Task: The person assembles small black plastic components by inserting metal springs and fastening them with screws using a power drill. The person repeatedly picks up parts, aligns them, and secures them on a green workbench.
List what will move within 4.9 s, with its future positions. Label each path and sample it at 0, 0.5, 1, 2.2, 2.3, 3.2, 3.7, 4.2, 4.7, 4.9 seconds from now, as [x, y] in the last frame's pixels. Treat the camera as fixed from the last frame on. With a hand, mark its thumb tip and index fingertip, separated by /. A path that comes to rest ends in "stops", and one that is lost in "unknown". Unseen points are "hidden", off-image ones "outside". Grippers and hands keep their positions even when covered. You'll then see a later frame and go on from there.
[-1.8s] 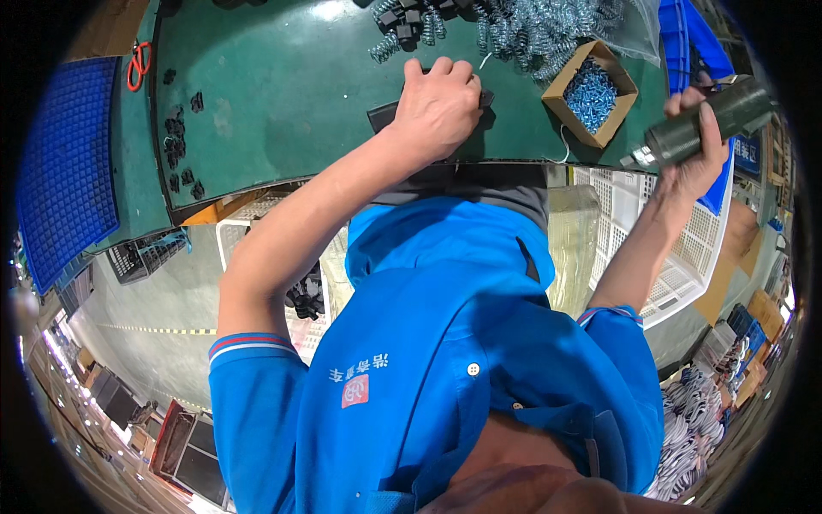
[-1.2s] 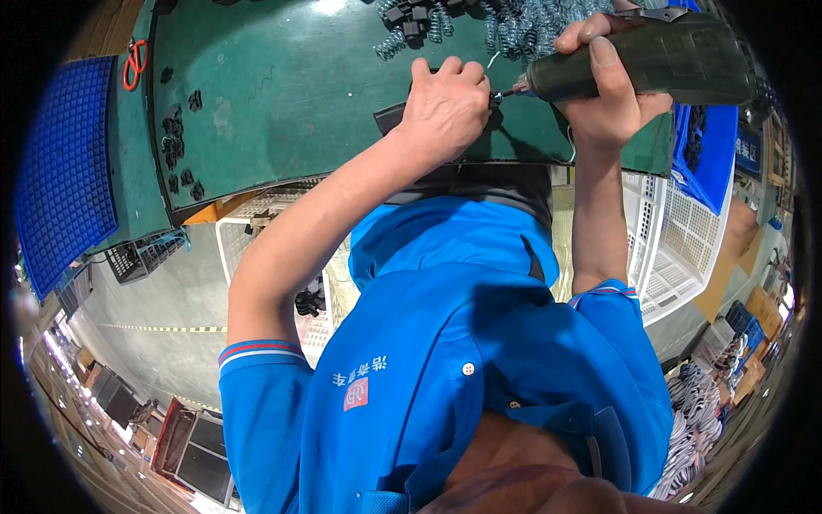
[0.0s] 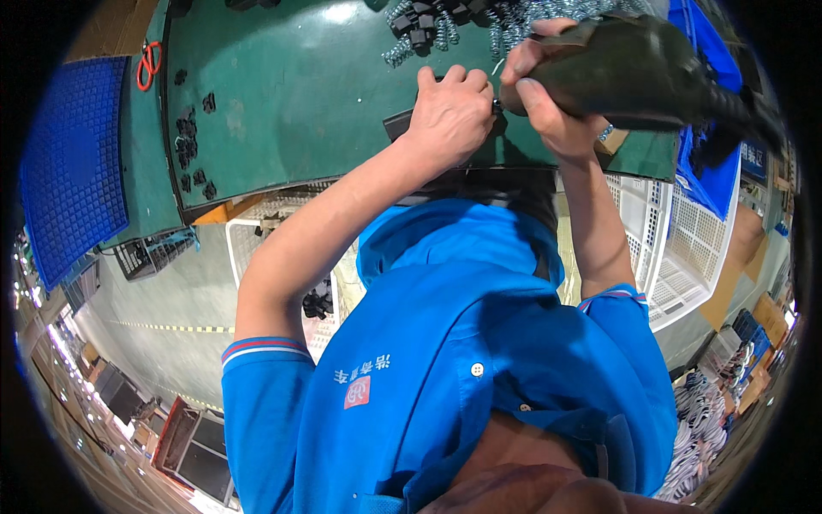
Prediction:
dark green electric screwdriver: [616, 75] [689, 126] [669, 133] stops
black plastic disc housing: hidden hidden hidden [469, 114] [506, 104] [506, 104] [506, 104] [517, 87] [500, 113] [477, 114]
small black plastic cap: hidden hidden hidden hidden hidden hidden hidden hidden [474, 13] [489, 29]
metal coil spring: hidden hidden hidden hidden hidden hidden [474, 46] [480, 62] [478, 78] [462, 76]
left hand: [483, 116]/[477, 104] [478, 116]/[474, 96] [275, 261]/[256, 253] [467, 82]/[459, 63] [463, 54]/[464, 30] [410, 32]/[416, 24] [487, 56]/[491, 41] [497, 102]/[450, 39] [489, 123]/[458, 66] [463, 117]/[441, 69]
right hand: [520, 87]/[530, 27] [677, 113]/[680, 116] [594, 111]/[602, 100] [636, 206]/[634, 207] [636, 206]/[635, 208] [637, 211]/[636, 212] [634, 208]/[638, 204] [660, 156]/[675, 151] [468, 17]/[482, 2] [497, 41]/[497, 20]

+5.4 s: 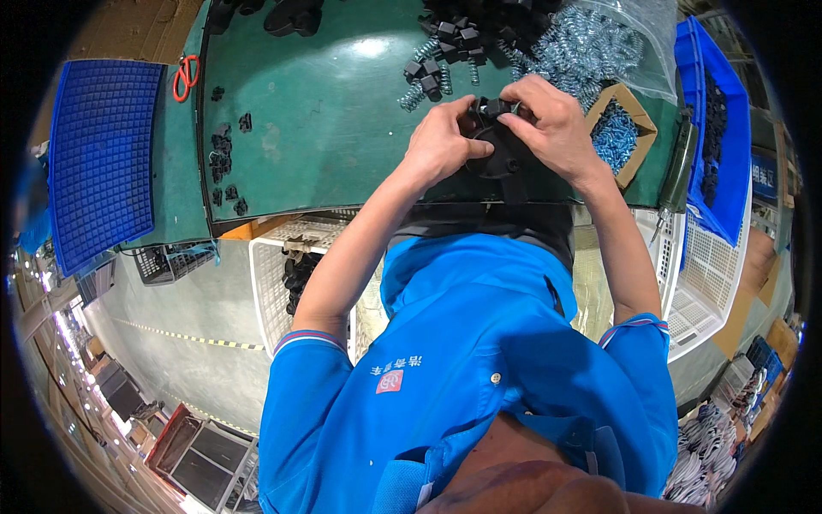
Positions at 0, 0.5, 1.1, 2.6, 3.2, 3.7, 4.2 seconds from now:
black plastic disc housing: [496, 152] [501, 152] [504, 150] [526, 171] [483, 146] [471, 148] [475, 139]
small black plastic cap: [500, 108] [506, 104] [498, 110] [514, 126] [507, 139] [497, 143] [508, 136]
left hand: [488, 150]/[470, 101] [486, 151]/[475, 98] [495, 152]/[488, 101] [492, 139]/[500, 123] [493, 148]/[506, 117] [490, 159]/[497, 129] [498, 151]/[501, 125]
right hand: [507, 117]/[509, 99] [513, 110]/[519, 96] [497, 121]/[499, 99] [517, 136]/[527, 122] [512, 147]/[511, 135] [510, 151]/[508, 142] [669, 158]/[692, 164]

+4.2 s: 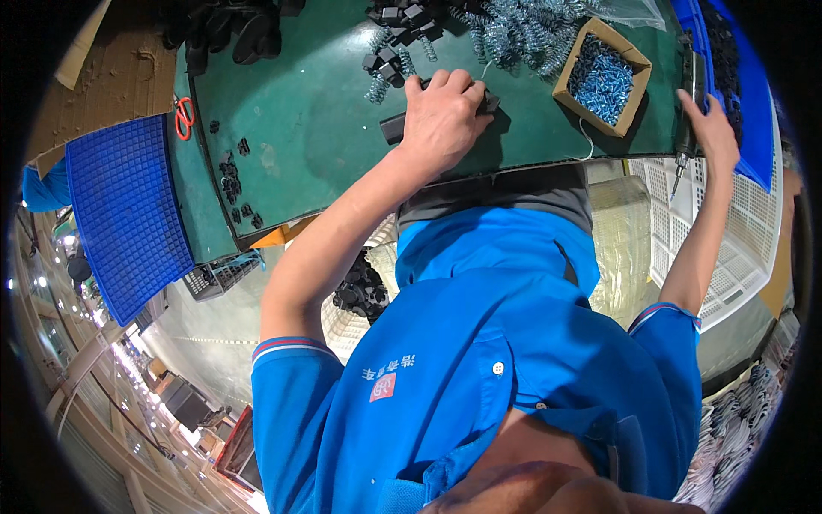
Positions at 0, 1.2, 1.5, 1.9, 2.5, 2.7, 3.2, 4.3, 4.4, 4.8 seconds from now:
dark green electric screwdriver: [691, 105] [563, 25] [551, 41] [562, 52] [690, 78] [683, 83] [693, 102] stops
black plastic disc housing: [439, 120] [447, 120] [447, 121] [446, 119] [452, 121] [371, 186] hidden hidden hidden hidden
small black plastic cap: [489, 103] [501, 105] [500, 105] [499, 104] [498, 101] [408, 148] hidden hidden hidden hidden
small bluish screw: hidden hidden hidden hidden hidden hidden hidden [615, 65] [675, 123] [681, 197]
left hand: [483, 121]/[479, 93] [495, 120]/[487, 95] [495, 119]/[486, 97] [494, 119]/[486, 94] [494, 115]/[483, 93] [408, 165]/[389, 152] [275, 117]/[263, 84] [439, 39]/[413, 32] [423, 45]/[402, 30] [442, 65]/[444, 48]
right hand: [679, 93]/[708, 97] [553, 16]/outside [537, 53]/outside [529, 82]/[500, 1] [683, 88]/[700, 83] [676, 71]/[686, 58] [602, 83]/[610, 72] [614, 67]/[620, 60] [669, 126]/[676, 121] [678, 198]/[685, 194]

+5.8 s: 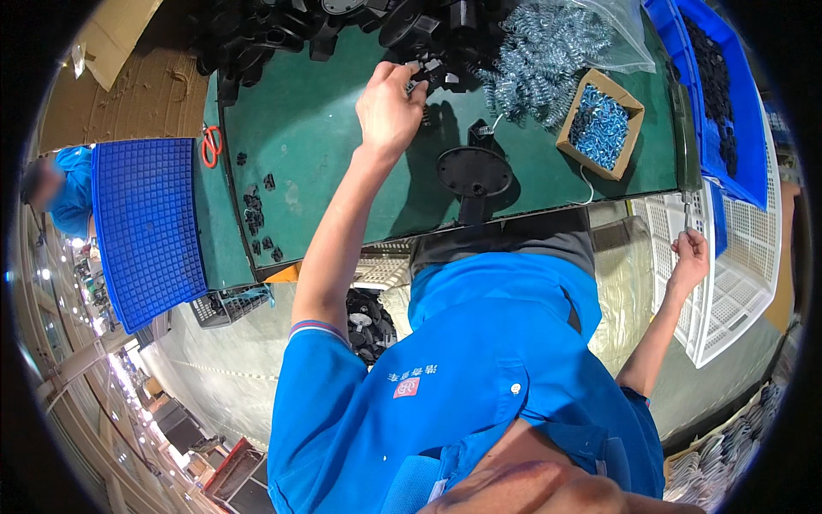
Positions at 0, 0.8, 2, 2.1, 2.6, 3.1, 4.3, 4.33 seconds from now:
black plastic disc housing: [474, 172] [474, 172] [495, 175] [494, 175] [490, 196] [488, 212] [458, 189] [459, 188]
small black plastic cap: hidden [450, 97] [485, 128] [487, 129] [486, 142] [493, 162] [506, 165] [505, 165]
left hand: [424, 86]/[416, 70] [449, 113]/[449, 92] [491, 158]/[470, 131] [490, 160]/[470, 132] [460, 161]/[476, 147] [471, 174]/[487, 163] [498, 184]/[494, 158] [499, 182]/[494, 157]
right hand: [681, 234]/[686, 228] [685, 231]/[687, 224] [497, 131]/[502, 115] [487, 134]/[489, 113] [485, 155]/[485, 132] [497, 176]/[495, 156] [665, 111]/[683, 106] [668, 112]/[691, 110]

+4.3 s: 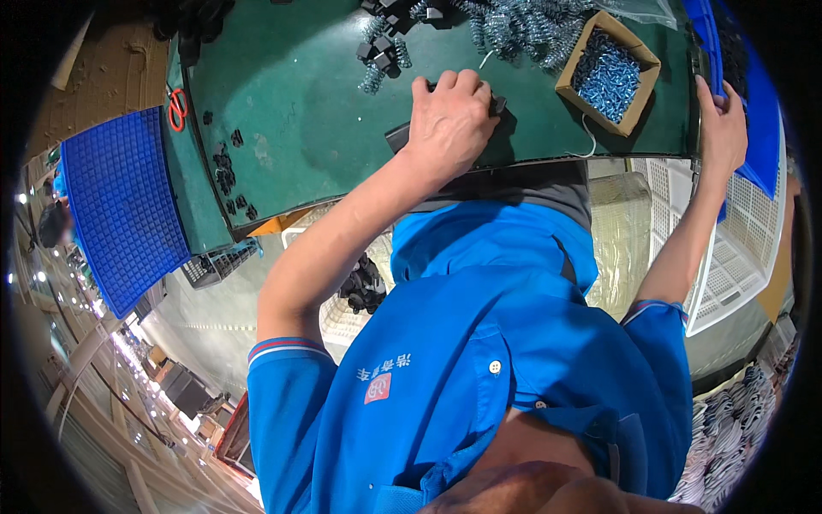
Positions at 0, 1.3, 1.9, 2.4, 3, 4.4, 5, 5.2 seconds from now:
dark green electric screwdriver: [705, 96] [550, 54] [520, 45] [568, 61] [699, 90] [691, 103] stops
black plastic disc housing: hidden hidden hidden hidden hidden [342, 3] [455, 115] [455, 116]
left hand: [489, 123]/[485, 97] [500, 116]/[493, 94] [503, 116]/[496, 95] [503, 114]/[492, 98] [495, 116]/[493, 86] [341, 31]/[317, 2] [449, 166]/[464, 149] [451, 167]/[463, 154]
right hand: [687, 76]/[711, 80] [586, 26]/outside [521, 43]/outside [503, 86]/[495, 10] [684, 82]/[703, 84] [679, 171]/[680, 160] [663, 185]/[662, 183] [663, 184]/[662, 182]

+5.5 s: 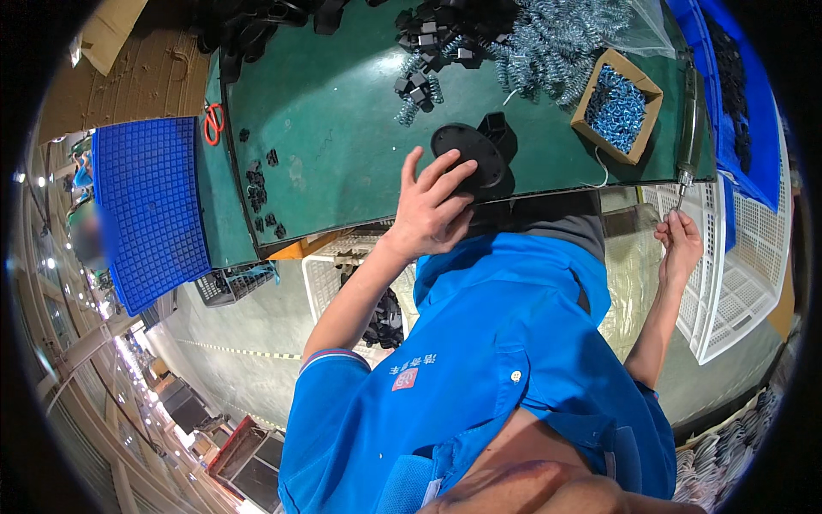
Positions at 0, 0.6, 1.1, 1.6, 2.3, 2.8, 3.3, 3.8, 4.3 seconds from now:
black plastic disc housing: [469, 155] [455, 166] [455, 166] [455, 166] [455, 166] [478, 165] [482, 167] stops
small black plastic cap: hidden hidden hidden hidden [480, 47] [538, 127] [527, 133] [512, 135] [512, 136]
metal coil spring: [407, 113] [417, 105] [425, 98] [421, 94] [479, 114] [496, 132] [497, 133] hidden hidden
left hand: [463, 209]/[467, 197] [411, 115]/[397, 105] [427, 112]/[417, 102] [427, 103]/[421, 97] [481, 129]/[470, 112] [490, 145]/[487, 124] [492, 143]/[492, 126] [491, 139]/[497, 109] [467, 133]/[480, 133]
right hand: [672, 212]/[673, 210] [675, 214]/[681, 207] [571, 120]/[571, 96] [465, 81]/[471, 83] [479, 52]/[471, 35] [526, 141]/[530, 120] [518, 148]/[522, 129] [506, 140]/[516, 128] [506, 140]/[515, 129]

